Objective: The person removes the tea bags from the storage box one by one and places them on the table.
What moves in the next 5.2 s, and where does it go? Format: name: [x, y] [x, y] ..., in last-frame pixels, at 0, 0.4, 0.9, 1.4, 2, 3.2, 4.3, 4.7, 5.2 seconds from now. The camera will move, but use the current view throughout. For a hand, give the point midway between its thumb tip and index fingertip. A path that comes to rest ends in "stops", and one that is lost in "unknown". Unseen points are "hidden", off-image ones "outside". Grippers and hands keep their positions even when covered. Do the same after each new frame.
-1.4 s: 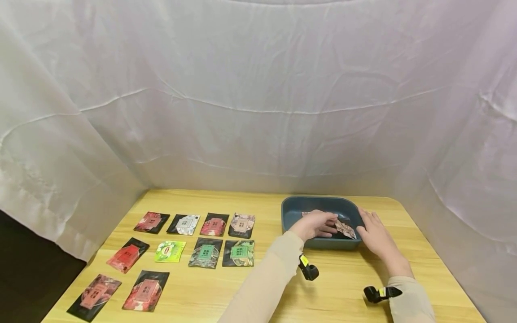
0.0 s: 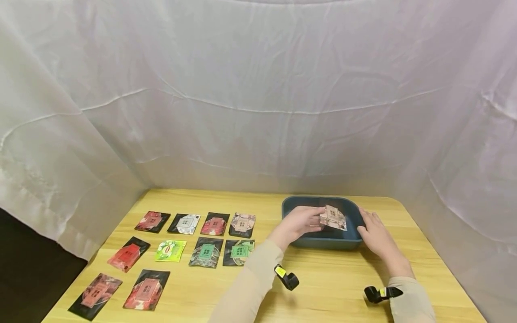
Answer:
pink and black tea bag: [333, 216] [320, 219] [299, 224] [270, 235] [234, 262] [198, 288] stops
left hand: [327, 212] [312, 214] [287, 221] [258, 234] [221, 258] [178, 282] [220, 237] [246, 221] [279, 207]

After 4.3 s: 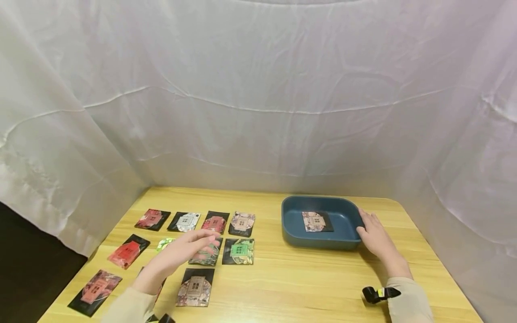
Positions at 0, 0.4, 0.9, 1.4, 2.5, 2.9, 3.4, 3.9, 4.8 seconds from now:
pink and black tea bag: [317, 222] [317, 222] [317, 222] [317, 222] [324, 223] [335, 225] [340, 226] [339, 221] [338, 215]
left hand: [219, 235] [246, 220] [278, 206] [303, 204] [316, 212] [327, 216] [333, 216] [335, 213] [331, 208]

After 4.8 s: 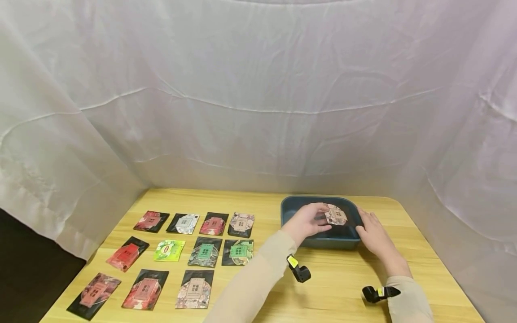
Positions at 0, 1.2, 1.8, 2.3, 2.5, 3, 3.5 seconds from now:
pink and black tea bag: [337, 214] [296, 222] [258, 251] [235, 274] [231, 280] [232, 286] hidden
left hand: [330, 207] [283, 216] [246, 242] [223, 263] [220, 269] [221, 277] unknown

